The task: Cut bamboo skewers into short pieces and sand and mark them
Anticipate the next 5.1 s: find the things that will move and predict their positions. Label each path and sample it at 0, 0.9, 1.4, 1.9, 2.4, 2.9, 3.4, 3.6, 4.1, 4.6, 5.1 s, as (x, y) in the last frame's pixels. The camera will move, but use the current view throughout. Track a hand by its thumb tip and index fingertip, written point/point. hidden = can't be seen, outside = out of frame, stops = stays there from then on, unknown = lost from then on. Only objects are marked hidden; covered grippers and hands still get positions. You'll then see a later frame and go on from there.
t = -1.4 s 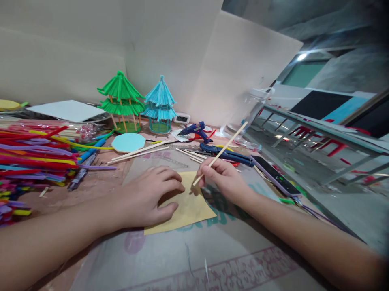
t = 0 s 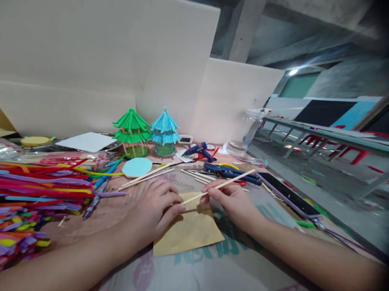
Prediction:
long bamboo skewer: (219, 187) (224, 188) (223, 186) (223, 188) (224, 192) (221, 189) (225, 175) (242, 185) (216, 183) hidden hidden
long bamboo skewer: (146, 175) (146, 175) (146, 175) (146, 175) (146, 175) (146, 175) (146, 175) (146, 175) (146, 175) (150, 173) (207, 195)
left hand: (183, 204)/(181, 208) (182, 206)/(185, 205) (172, 200)/(186, 196) (172, 202)/(190, 198) (185, 211)/(189, 205) (185, 209)/(184, 212) (182, 207)/(185, 208) (182, 208)/(184, 209) (148, 193)/(147, 196) (149, 182)/(144, 187) (184, 213)/(179, 222)
right hand: (206, 189)/(203, 192) (211, 189)/(204, 195) (209, 188)/(203, 193) (208, 191)/(201, 196) (208, 196)/(200, 200) (210, 188)/(204, 196) (216, 173)/(211, 177) (216, 172)/(209, 169) (213, 185)/(204, 181) (209, 189)/(202, 186) (221, 198)/(214, 187)

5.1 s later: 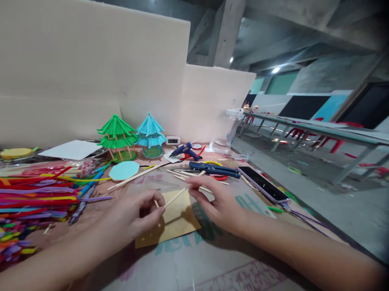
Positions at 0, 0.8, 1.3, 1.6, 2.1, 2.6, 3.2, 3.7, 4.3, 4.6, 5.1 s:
long bamboo skewer: (183, 191) (198, 177) (190, 187) (191, 187) (192, 189) (192, 188) (196, 189) (189, 186) (192, 185) (191, 179) (192, 180)
left hand: (164, 208)/(160, 217) (165, 223)/(172, 212) (169, 219)/(171, 220) (168, 215)/(171, 216) (166, 219)/(167, 223) (163, 226)/(162, 233) (169, 225)/(174, 211) stops
right hand: (194, 192)/(186, 183) (185, 184)/(190, 188) (177, 194)/(182, 201) (178, 193)/(182, 200) (175, 200)/(182, 205) (178, 194)/(184, 202) (178, 208)/(181, 220) (178, 204)/(178, 211) (178, 204)/(180, 212) (181, 202)/(184, 212) (182, 201)/(185, 210)

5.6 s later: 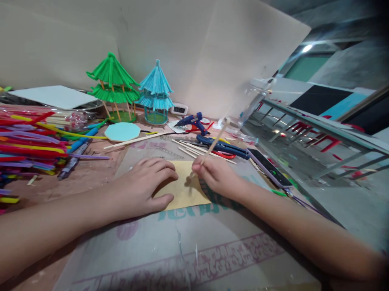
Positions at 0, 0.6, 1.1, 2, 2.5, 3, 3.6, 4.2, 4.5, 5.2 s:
long bamboo skewer: (210, 150) (212, 162) (208, 153) (217, 159) (213, 159) (211, 158) (215, 158) (214, 160) (212, 164) (215, 159)
left hand: (171, 195)/(177, 181) (171, 197)/(177, 182) (173, 193)/(178, 182) (177, 185)/(176, 184) (173, 182)/(173, 186) (165, 178)/(165, 184) (176, 186)/(175, 185) (172, 181)/(173, 185) (169, 176)/(169, 181) (174, 188)/(179, 181)
right hand: (194, 169)/(195, 179) (192, 177)/(193, 188) (204, 148)/(202, 158) (192, 165)/(198, 171) (192, 164)/(197, 171) (195, 161)/(197, 169) (193, 167)/(193, 170) (192, 168)/(193, 172) (192, 172)/(193, 180) (200, 164)/(197, 172)

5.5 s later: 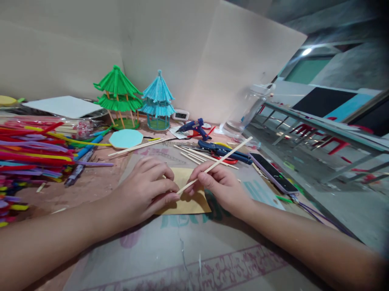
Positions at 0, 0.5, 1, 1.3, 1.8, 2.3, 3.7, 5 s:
long bamboo skewer: (215, 166) (212, 160) (220, 152) (209, 158) (207, 150) (206, 149) (203, 166) (210, 163)
left hand: (177, 193)/(177, 193) (172, 192)/(180, 180) (173, 198)/(182, 184) (173, 199)/(181, 186) (172, 200)/(181, 188) (173, 202)/(181, 190) (171, 186)/(174, 191) (176, 185)/(175, 189)
right hand: (197, 174)/(193, 180) (206, 156)/(204, 168) (197, 170)/(200, 179) (194, 178)/(194, 185) (194, 171)/(192, 177) (192, 168)/(193, 174) (193, 171)/(192, 174) (193, 170)/(188, 174)

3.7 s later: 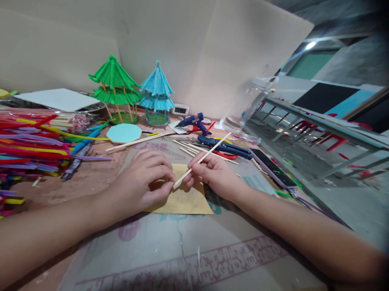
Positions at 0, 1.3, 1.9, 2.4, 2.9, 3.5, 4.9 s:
long bamboo skewer: (202, 160) (209, 157) (209, 156) (207, 157) (210, 157) (219, 161) (216, 157)
left hand: (170, 181)/(173, 186) (175, 180)/(174, 184) (174, 177)/(171, 184) (172, 179)/(177, 182) (175, 181)/(174, 184) (172, 172)/(171, 173) (172, 175)/(171, 180)

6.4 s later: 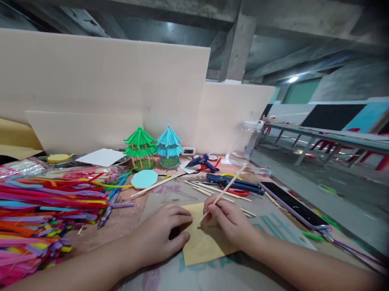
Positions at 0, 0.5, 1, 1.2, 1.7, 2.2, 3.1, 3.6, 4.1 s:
long bamboo skewer: (222, 193) (213, 212) (210, 200) (209, 194) (210, 197) (211, 196) (215, 198) (219, 199) (219, 197)
left hand: (187, 236)/(195, 223) (190, 243)/(189, 228) (189, 248)/(187, 230) (188, 247)/(188, 229) (188, 247)/(187, 229) (188, 246)/(187, 229) (189, 224)/(190, 225) (189, 224)/(187, 226) (187, 219)/(184, 225)
right hand: (208, 202)/(206, 215) (202, 222)/(200, 233) (204, 210)/(202, 218) (203, 212)/(202, 219) (202, 213)/(201, 218) (202, 213)/(200, 220) (201, 205)/(202, 210) (200, 208)/(202, 212) (205, 202)/(203, 208)

